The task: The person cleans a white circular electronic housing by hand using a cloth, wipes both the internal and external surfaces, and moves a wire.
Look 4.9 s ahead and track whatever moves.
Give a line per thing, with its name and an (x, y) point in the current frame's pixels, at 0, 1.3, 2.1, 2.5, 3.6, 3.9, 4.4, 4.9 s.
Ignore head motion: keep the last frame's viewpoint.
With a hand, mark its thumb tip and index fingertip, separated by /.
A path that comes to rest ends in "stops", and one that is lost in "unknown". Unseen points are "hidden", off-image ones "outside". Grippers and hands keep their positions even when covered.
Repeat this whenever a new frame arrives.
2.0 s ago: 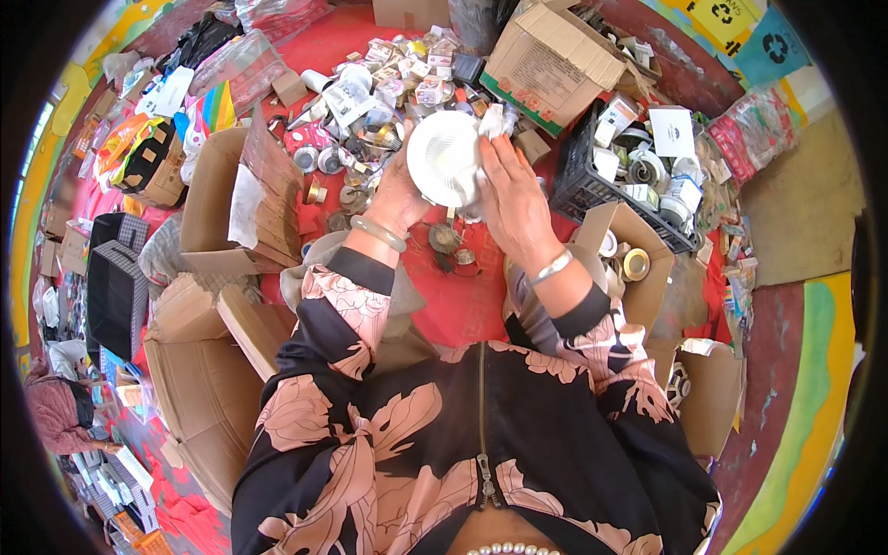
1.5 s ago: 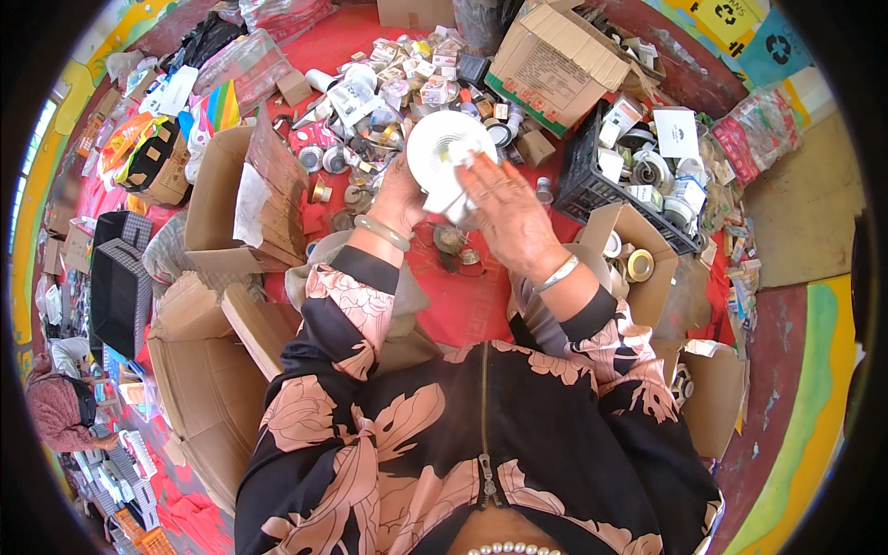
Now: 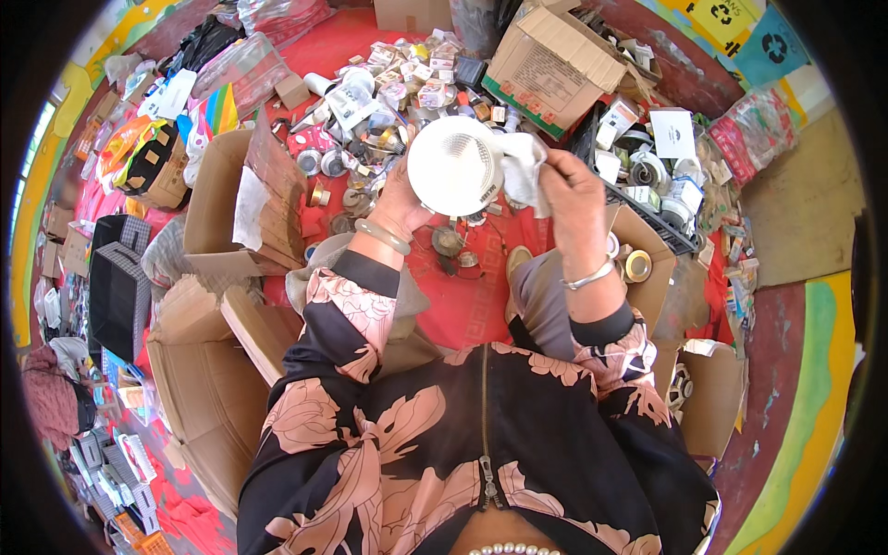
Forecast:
white circular downlight housing with wire: (455, 165) (470, 185) (465, 159) (456, 188) (458, 150) (459, 139) (464, 135) (476, 140)
small white wipe: (523, 166) (473, 142) (428, 210) (434, 166) (534, 171) (534, 137) (492, 134) (514, 138)
left hand: (411, 137)/(452, 135) (450, 162)/(462, 147) (414, 138)/(462, 140) (445, 149)/(469, 152) (420, 132)/(447, 131) (445, 148)/(442, 121) (465, 155)/(449, 132) (473, 167)/(451, 134)
right hand: (539, 166)/(534, 156) (491, 141)/(495, 132) (454, 198)/(448, 183) (464, 169)/(461, 153) (549, 168)/(538, 155) (555, 152)/(548, 134) (496, 158)/(499, 145) (504, 159)/(516, 155)

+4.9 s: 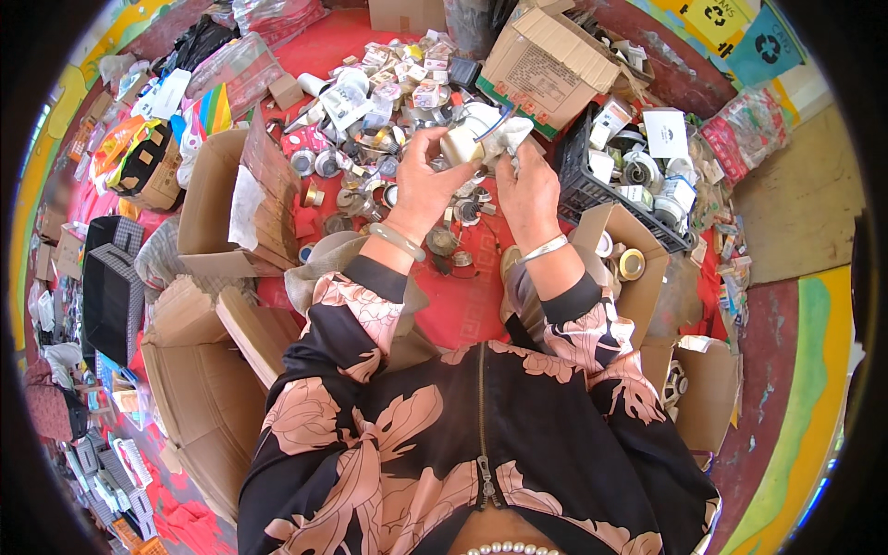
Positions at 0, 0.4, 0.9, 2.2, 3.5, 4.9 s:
small white wipe: (511, 137) (513, 126) (507, 151) (518, 124) (498, 165) (498, 131)
left hand: (470, 166)/(448, 133) (480, 184)/(470, 143) (467, 165)/(444, 129) (455, 152)/(446, 149) (434, 143)/(445, 151) (472, 166)/(454, 145)
right hand: (501, 158)/(513, 154) (513, 142)/(518, 142) (500, 171)/(498, 158) (522, 135)/(519, 129) (492, 172)/(495, 161) (510, 149)/(515, 151)

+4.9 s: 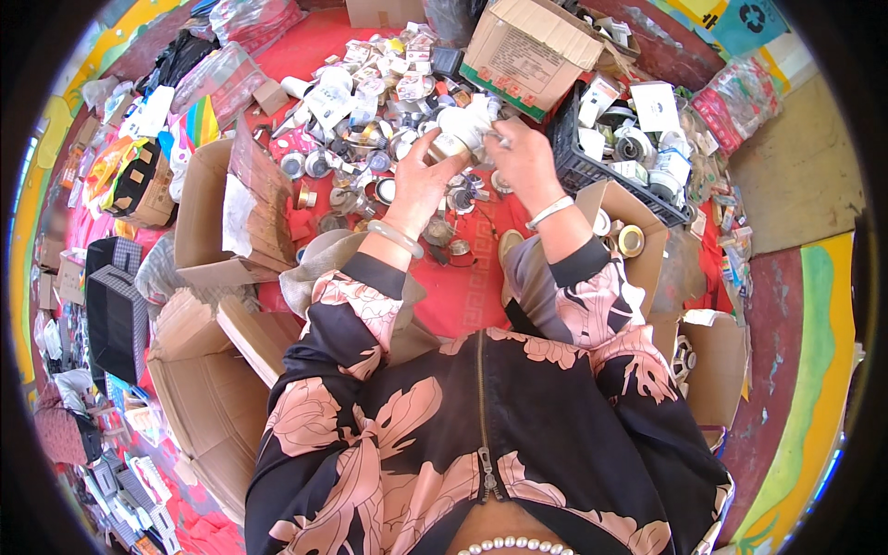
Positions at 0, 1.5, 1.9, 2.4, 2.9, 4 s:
white circular downlight housing with wire: (457, 137) (450, 145) (453, 145) (483, 137) (469, 160) (446, 125)
small white wipe: (481, 115) (475, 132) (488, 152) (516, 142) hidden hidden
left hand: (458, 153)/(439, 133) (436, 143)/(445, 144) (434, 142)/(444, 143) (429, 136)/(438, 143) (436, 131)/(470, 129) (422, 131)/(449, 122)
right hand: (495, 132)/(500, 134) (481, 146)/(484, 135) (481, 156)/(481, 147) (518, 139)/(512, 133) (496, 155)/(491, 151) (455, 159)/(457, 128)

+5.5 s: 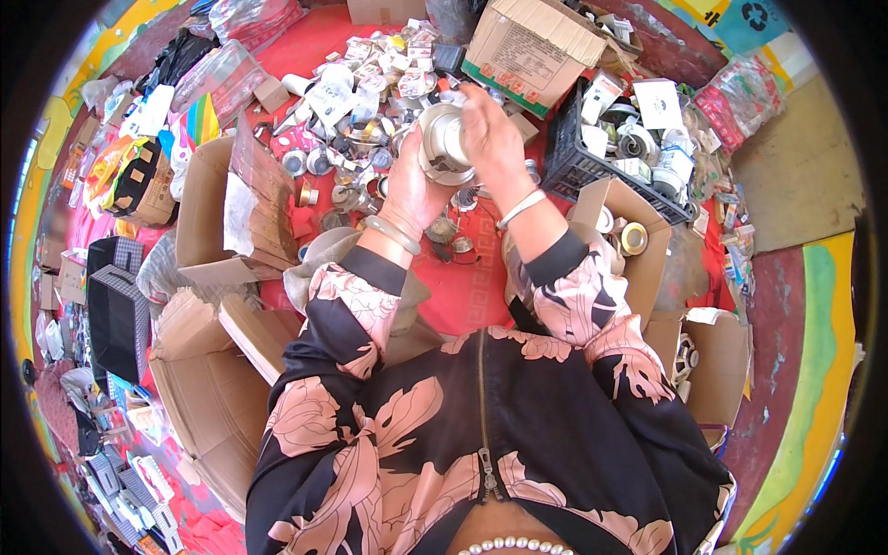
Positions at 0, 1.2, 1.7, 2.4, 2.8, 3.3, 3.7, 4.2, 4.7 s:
white circular downlight housing with wire: (447, 143) (428, 128) (449, 137) (441, 144) (444, 130) (395, 112) (342, 160) (458, 251) (472, 280)
small white wipe: hidden (573, 145) (641, 150) (596, 142) (603, 140) stops
grey cloth: (322, 251) (322, 251) (322, 251) (322, 251) (322, 251) (392, 291) (493, 240) (523, 270) (547, 293)
left hand: (412, 124)/(449, 114) (397, 126)/(426, 111) (411, 131)/(440, 120) (408, 136)/(435, 129) (404, 128)/(439, 115) (343, 118)/(382, 90) (282, 169)/(323, 127) (399, 240)/(442, 204) (422, 268)/(458, 231)
right hand: (464, 110)/(463, 95) (575, 123)/(571, 117) (644, 129)/(645, 130) (598, 159)/(592, 151) (555, 137)/(540, 132) (397, 297)/(394, 269) (535, 217)/(527, 205) (520, 257)/(519, 207) (538, 272)/(523, 219)

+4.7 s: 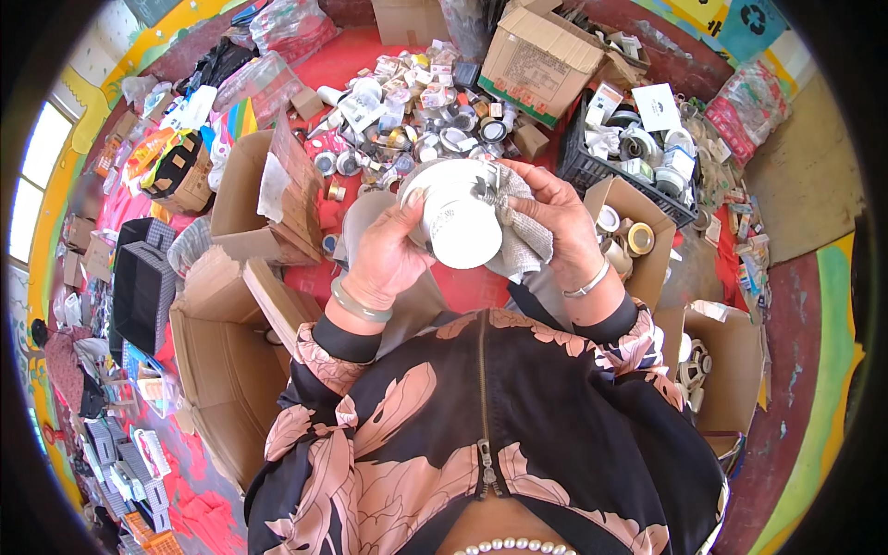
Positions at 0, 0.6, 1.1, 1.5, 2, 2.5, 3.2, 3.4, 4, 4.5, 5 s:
white circular downlight housing with wire: (455, 214) (473, 247) (472, 249) (474, 199) (468, 197) (485, 236) (457, 180) (450, 180) (495, 247) (478, 214) (442, 193)
grey cloth: (522, 229) (493, 222) (519, 233) (516, 227) (507, 241) (536, 240) (503, 223) (538, 174) (529, 218) (527, 229) (490, 173)
left hand: (412, 195)/(446, 179) (450, 205)/(470, 206) (458, 215)/(473, 219) (440, 174)/(471, 171) (461, 227)/(460, 183) (470, 253)/(477, 199) (457, 197)/(431, 172) (457, 204)/(426, 169) (499, 272)/(483, 204) (484, 239)/(460, 182) (388, 174)/(458, 155)
right hand: (508, 203)/(496, 164) (488, 199)/(478, 167) (492, 219)/(481, 202) (509, 178)/(501, 170) (507, 193)/(505, 177) (515, 204)/(502, 183) (523, 191)/(521, 175) (554, 170)/(557, 147) (520, 209)/(501, 174) (528, 213)/(516, 188) (507, 233)/(486, 214)

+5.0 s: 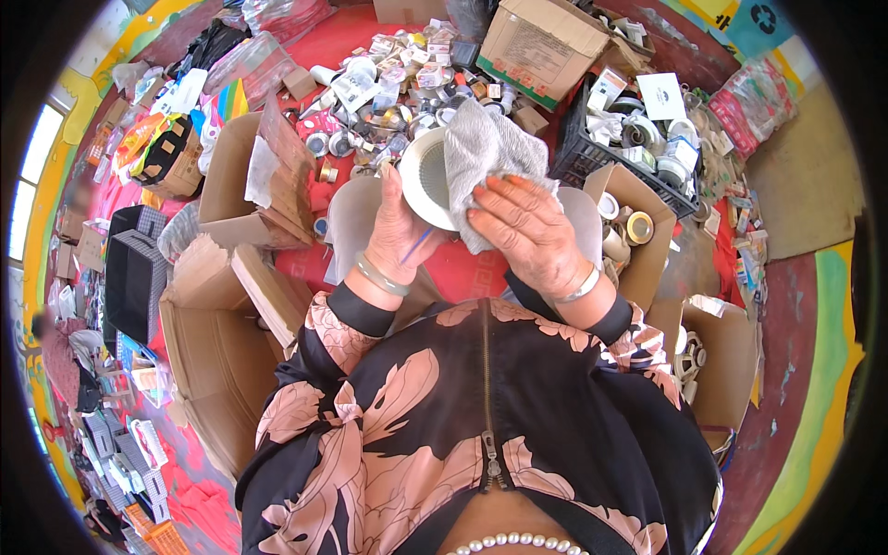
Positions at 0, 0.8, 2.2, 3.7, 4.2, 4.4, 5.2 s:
white circular downlight housing with wire: (436, 180) (472, 237) hidden (442, 191) (434, 198) (433, 188) (464, 229)
grey cloth: (488, 160) (462, 189) (462, 177) (479, 156) (543, 169) (517, 217) (476, 196)
left hand: (377, 161)/(453, 139) (436, 180)/(470, 167) (419, 159)/(459, 161) (395, 157)/(433, 143) (385, 163)/(417, 145) (387, 160)/(421, 145) (434, 172)/(474, 172)
right hand: (505, 224)/(483, 205) (469, 161)/(467, 136) (460, 200)/(453, 180) (487, 215)/(467, 192) (542, 156)/(536, 128) (525, 215)/(513, 181) (485, 193)/(478, 171)

